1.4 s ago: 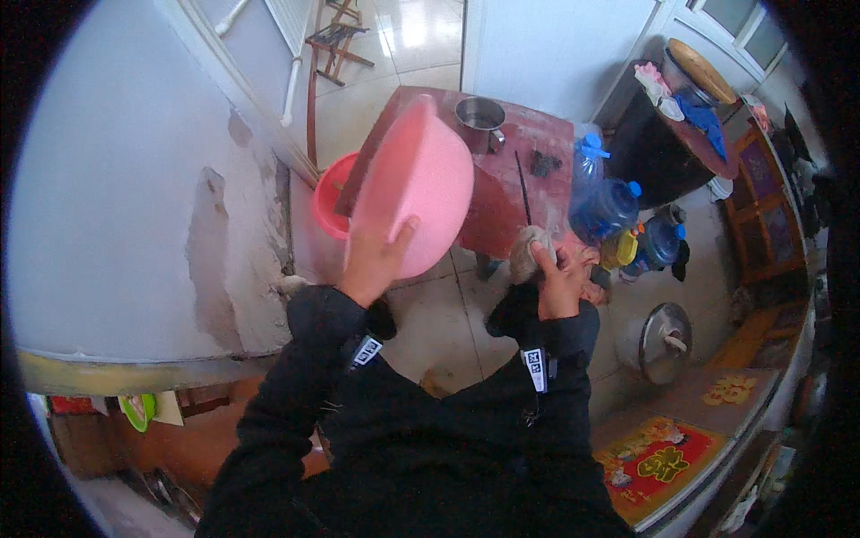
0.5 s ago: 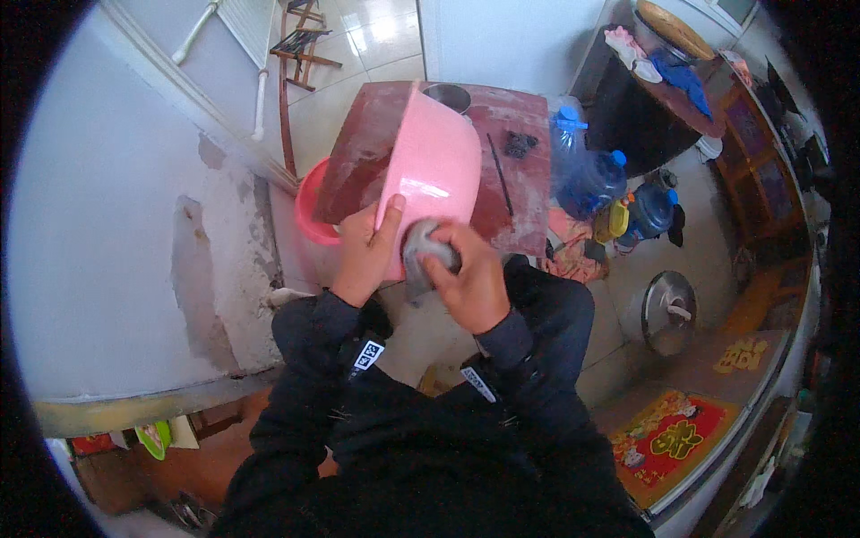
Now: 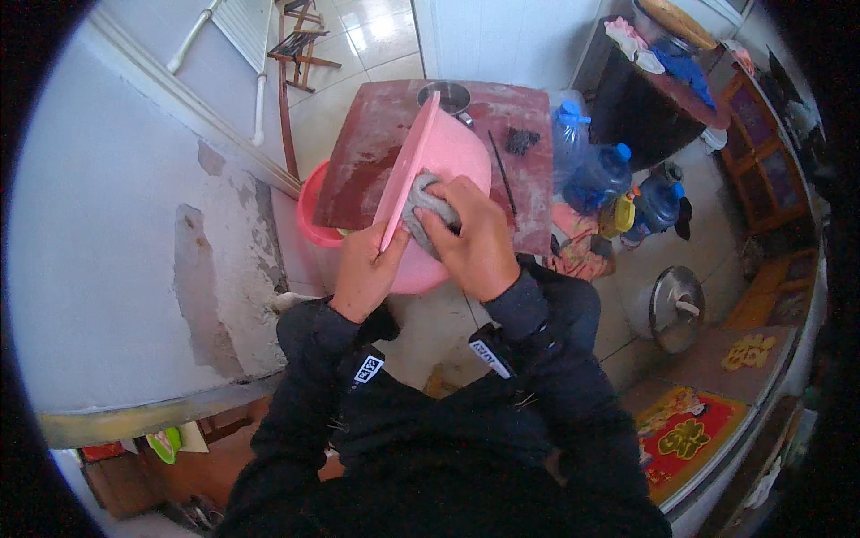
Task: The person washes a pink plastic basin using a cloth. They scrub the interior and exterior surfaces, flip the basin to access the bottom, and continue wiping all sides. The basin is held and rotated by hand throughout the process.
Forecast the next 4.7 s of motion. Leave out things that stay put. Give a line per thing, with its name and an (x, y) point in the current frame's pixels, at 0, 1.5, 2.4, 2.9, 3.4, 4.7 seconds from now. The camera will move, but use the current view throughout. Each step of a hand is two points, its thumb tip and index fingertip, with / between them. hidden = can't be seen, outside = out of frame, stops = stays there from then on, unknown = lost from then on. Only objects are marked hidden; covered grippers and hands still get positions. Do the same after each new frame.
pink plastic basin: (435, 182) (412, 193) (398, 195) (360, 187) (345, 187) (391, 199)
grey cleaning cloth: (429, 211) (437, 261) (415, 272) (418, 284) (441, 285) (475, 275)
left hand: (405, 221)/(398, 236) (375, 213)/(387, 224) (365, 203)/(378, 209) (312, 193)/(329, 195) (273, 185)/(291, 171) (324, 240)/(340, 229)
right hand: (425, 212)/(433, 190) (440, 245)/(455, 237) (417, 251)/(431, 239) (413, 279)/(425, 267) (437, 276)/(447, 268) (472, 266)/(480, 262)

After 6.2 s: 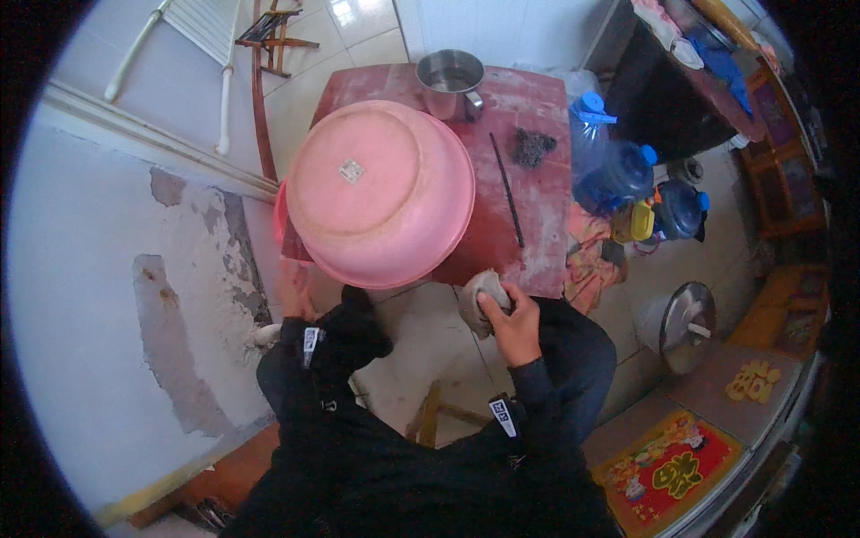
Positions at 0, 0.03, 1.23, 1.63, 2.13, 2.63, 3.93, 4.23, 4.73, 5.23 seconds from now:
grey cleaning cloth: (481, 300) (481, 298) (419, 206) (427, 200) (443, 185) (446, 144) (460, 144) (453, 240) (455, 195) (457, 147)
left hand: (288, 256)/(289, 247) (286, 260)/(282, 250) (367, 194)/(340, 157) (368, 193)/(341, 159) (368, 190)/(339, 153) (364, 194)/(337, 156) (362, 201)/(344, 166) stops
right hand: (480, 296)/(491, 286) (479, 294)/(492, 283) (410, 205)/(422, 182) (420, 185)/(433, 169) (443, 170)/(455, 163) (436, 122)/(445, 116) (466, 150)/(475, 139) (448, 253)/(462, 240) (443, 191)/(458, 187) (449, 143)/(464, 140)

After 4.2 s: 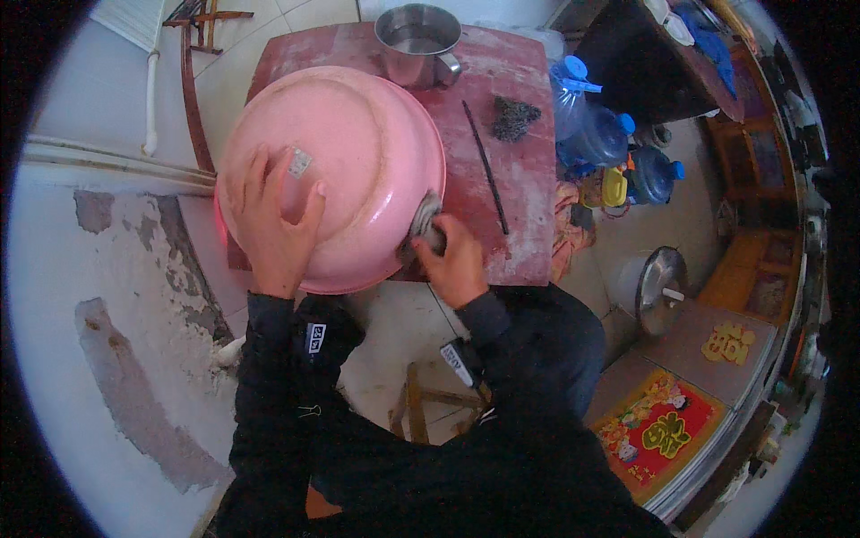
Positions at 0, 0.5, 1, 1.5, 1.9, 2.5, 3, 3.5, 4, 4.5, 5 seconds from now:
pink plastic basin: (332, 176) (327, 177) (322, 170) (321, 171) (320, 171) (310, 171) (305, 170) (309, 169) (309, 188) (330, 180) (330, 183)
grey cleaning cloth: (423, 226) (426, 178) (425, 119) (432, 158) (434, 180) (413, 123) (344, 218) (381, 206) (399, 213) (439, 129) (401, 125)
left hand: (313, 190)/(289, 154) (313, 190)/(291, 152) (317, 191)/(291, 150) (313, 186)/(287, 148) (314, 184)/(291, 146) (323, 187)/(295, 147) (307, 185)/(296, 152) (299, 188)/(287, 152) (203, 183)/(201, 176) (225, 176)/(217, 160) (243, 178)/(224, 156)
right hand: (419, 241)/(433, 225) (414, 175)/(429, 167) (417, 116)/(432, 110) (421, 151)/(430, 146) (424, 168)/(432, 169) (392, 138)/(405, 122) (349, 222)/(346, 197) (375, 199)/(386, 176) (398, 212)/(407, 200) (433, 135)/(439, 127) (392, 130)/(402, 112)

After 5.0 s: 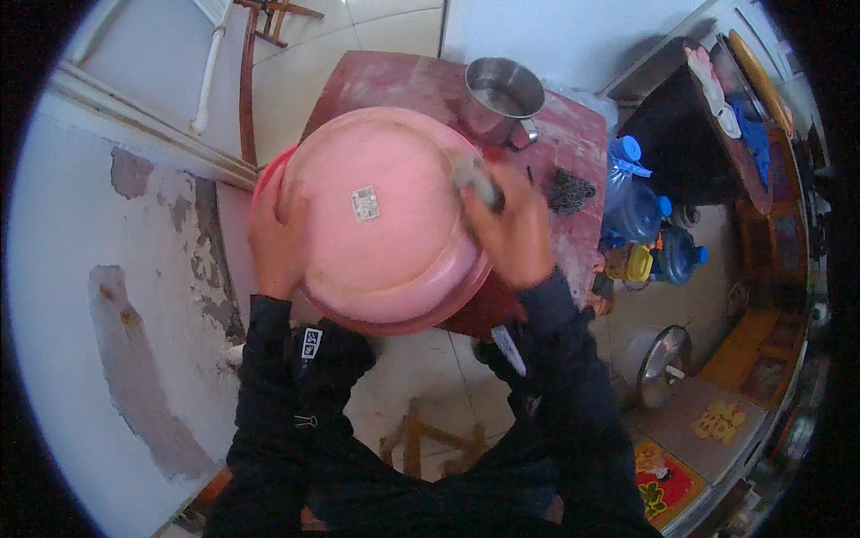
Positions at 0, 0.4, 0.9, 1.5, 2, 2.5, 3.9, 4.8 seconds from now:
grey cleaning cloth: (474, 183) (484, 255) (480, 219) (473, 271) (494, 222) (508, 207) (426, 334) (485, 221)
right hand: (466, 187)/(477, 169) (480, 281)/(486, 259) (472, 229)/(481, 209) (461, 273)/(478, 255) (492, 208)/(503, 201) (507, 201)/(511, 193) (425, 329)/(433, 316) (478, 207)/(490, 189)

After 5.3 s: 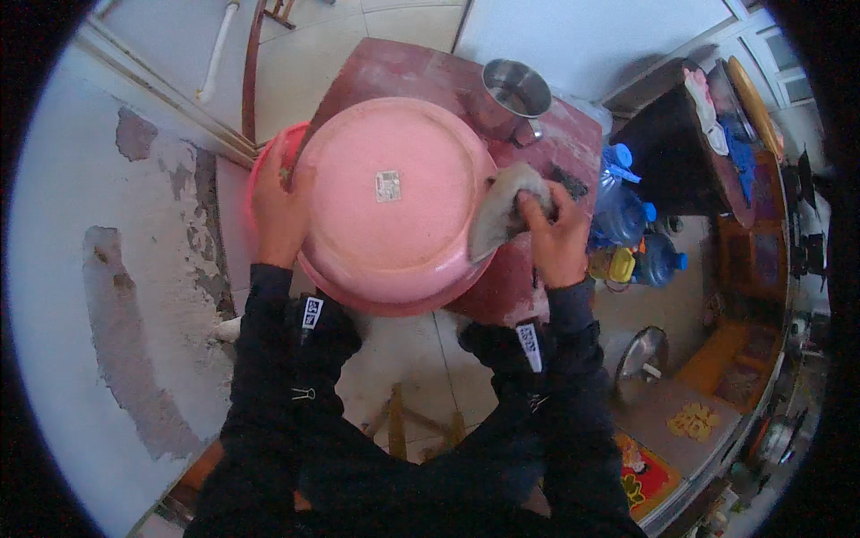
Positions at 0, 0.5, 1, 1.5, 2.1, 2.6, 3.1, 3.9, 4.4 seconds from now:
pink plastic basin: (398, 203) (385, 209) (373, 210) (403, 205) (407, 205) (409, 205) (407, 205) stops
grey cleaning cloth: (507, 206) (478, 243) (476, 265) (502, 195) (468, 242) (473, 235) (494, 215) (497, 236) (488, 243)
left hand: (304, 156)/(289, 140) (274, 170)/(280, 168) (272, 172)/(260, 155) (328, 175)/(306, 139) (328, 177)/(308, 139) (329, 176)/(310, 139) (329, 176)/(311, 140) (323, 173)/(301, 139) (321, 169)/(300, 137)
right hand: (521, 200)/(523, 192) (495, 235)/(498, 225) (483, 254)/(484, 246) (490, 219)/(501, 202) (459, 264)/(463, 241) (465, 254)/(467, 231) (494, 234)/(501, 218) (485, 253)/(490, 246) (485, 252)/(490, 239)

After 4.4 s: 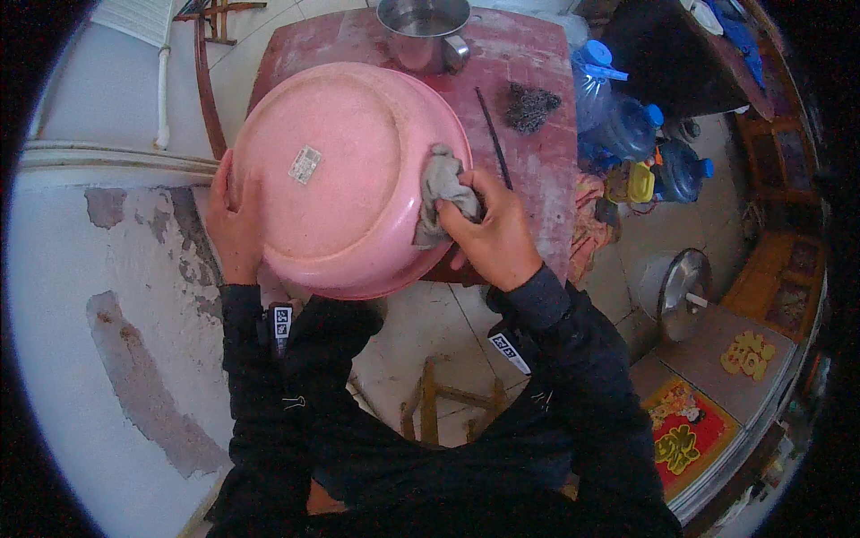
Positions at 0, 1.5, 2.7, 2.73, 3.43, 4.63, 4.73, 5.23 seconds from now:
pink plastic basin: (349, 178) (341, 183) (331, 190) stops
grey cleaning cloth: (445, 194) (451, 203) (455, 220) (457, 212) (454, 209) (434, 250) (419, 237) (426, 236)
left hand: (253, 174)/(228, 151) (371, 238)/(370, 201) (381, 231)/(378, 194) (380, 231)/(378, 194) (380, 230)/(376, 197) (379, 227)/(376, 192) stops
right hand: (441, 205)/(448, 187) (444, 222)/(450, 204) (448, 213)/(455, 214) (448, 210)/(453, 208) (444, 200)/(450, 198) (424, 242)/(429, 244) (418, 239)/(425, 244) (430, 230)/(430, 236)

